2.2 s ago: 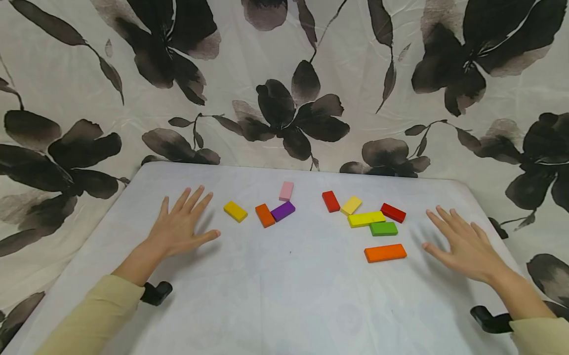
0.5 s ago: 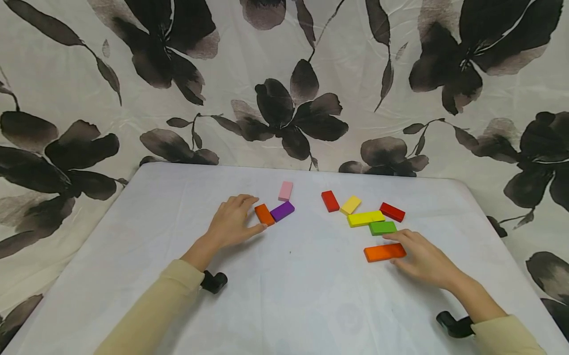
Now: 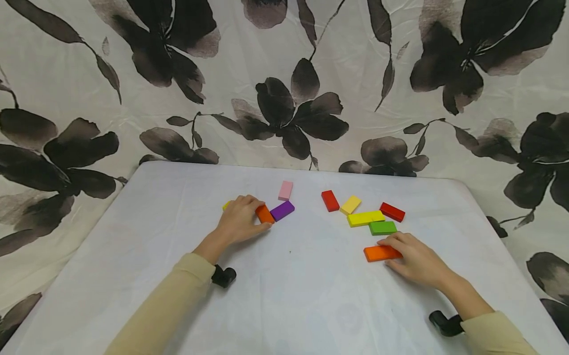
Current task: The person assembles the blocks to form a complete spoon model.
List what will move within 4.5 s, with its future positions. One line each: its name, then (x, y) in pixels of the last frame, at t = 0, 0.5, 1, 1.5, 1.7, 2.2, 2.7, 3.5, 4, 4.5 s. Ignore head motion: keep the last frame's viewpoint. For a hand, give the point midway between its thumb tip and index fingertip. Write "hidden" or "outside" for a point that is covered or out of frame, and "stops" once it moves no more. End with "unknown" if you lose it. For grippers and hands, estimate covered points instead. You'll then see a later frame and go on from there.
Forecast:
long orange block: (384, 252) (384, 253) (383, 250) (372, 248) (363, 247) (345, 244) (329, 242) (318, 244) stops
right hand: (372, 253) (371, 253) (372, 251) (360, 249) (352, 249) (334, 245) (318, 243) (309, 241) stops

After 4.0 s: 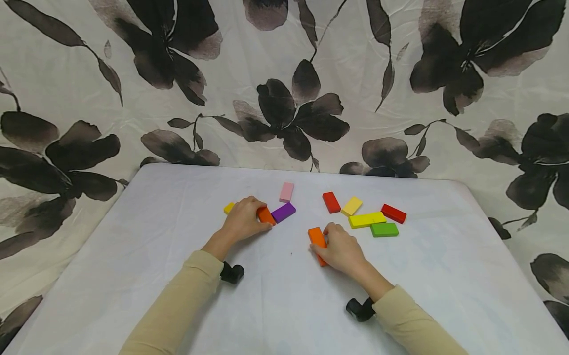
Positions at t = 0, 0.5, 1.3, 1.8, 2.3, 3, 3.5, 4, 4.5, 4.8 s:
short orange block: (266, 216) (266, 216) (265, 216) (266, 216) (266, 217) (265, 220) (263, 222) (276, 217) (291, 216) (300, 217)
left hand: (262, 215) (262, 215) (261, 215) (262, 215) (261, 216) (255, 217) (252, 219) (263, 217) (279, 217) (287, 218)
right hand: (310, 241) (311, 242) (309, 249) (304, 251) stops

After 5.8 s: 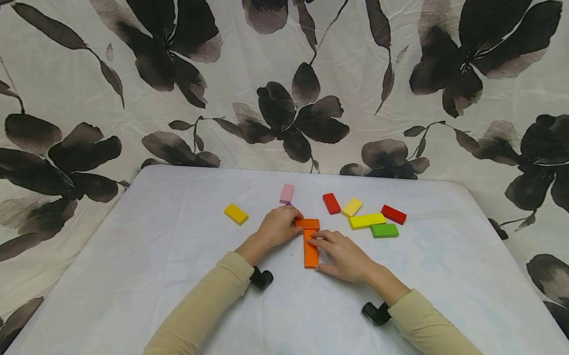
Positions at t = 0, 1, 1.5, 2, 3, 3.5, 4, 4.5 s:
right hand: (303, 253) (302, 253) (311, 238) (319, 219) (321, 202) stops

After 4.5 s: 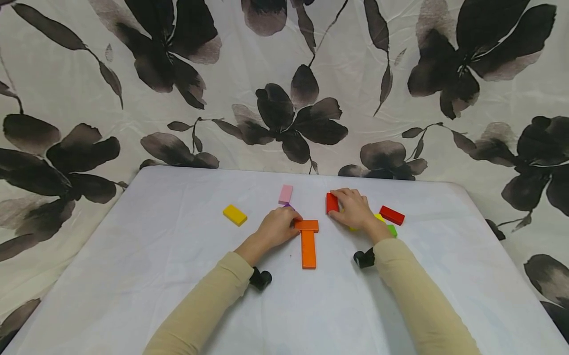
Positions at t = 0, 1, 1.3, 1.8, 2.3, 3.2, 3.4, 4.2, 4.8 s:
red block: (333, 203) (327, 219) (324, 231) (320, 247) (316, 268) (311, 283) stops
right hand: (321, 202) (315, 220) (313, 230) (308, 246) (303, 266) (299, 283) stops

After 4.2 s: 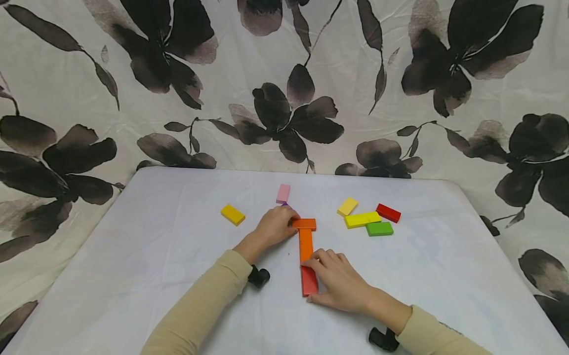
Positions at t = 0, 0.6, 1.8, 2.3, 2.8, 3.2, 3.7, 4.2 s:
right hand: (296, 280) (296, 280) (317, 247) (347, 228) (371, 226) stops

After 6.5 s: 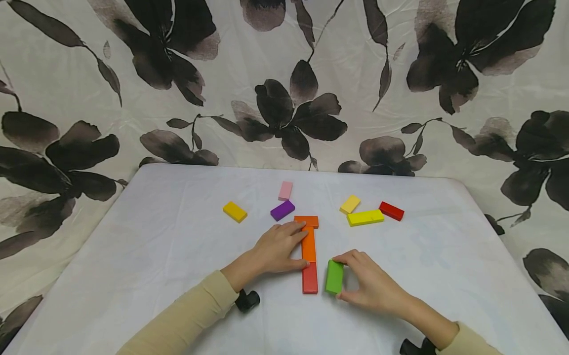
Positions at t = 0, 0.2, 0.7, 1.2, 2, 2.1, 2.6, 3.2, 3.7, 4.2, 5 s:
green block: (334, 277) (329, 287) (320, 304) (313, 310) stops
right hand: (326, 277) (321, 286) (311, 301) (304, 308) (303, 308) (302, 309) (301, 311) (308, 300) (329, 256) (346, 229) (357, 214)

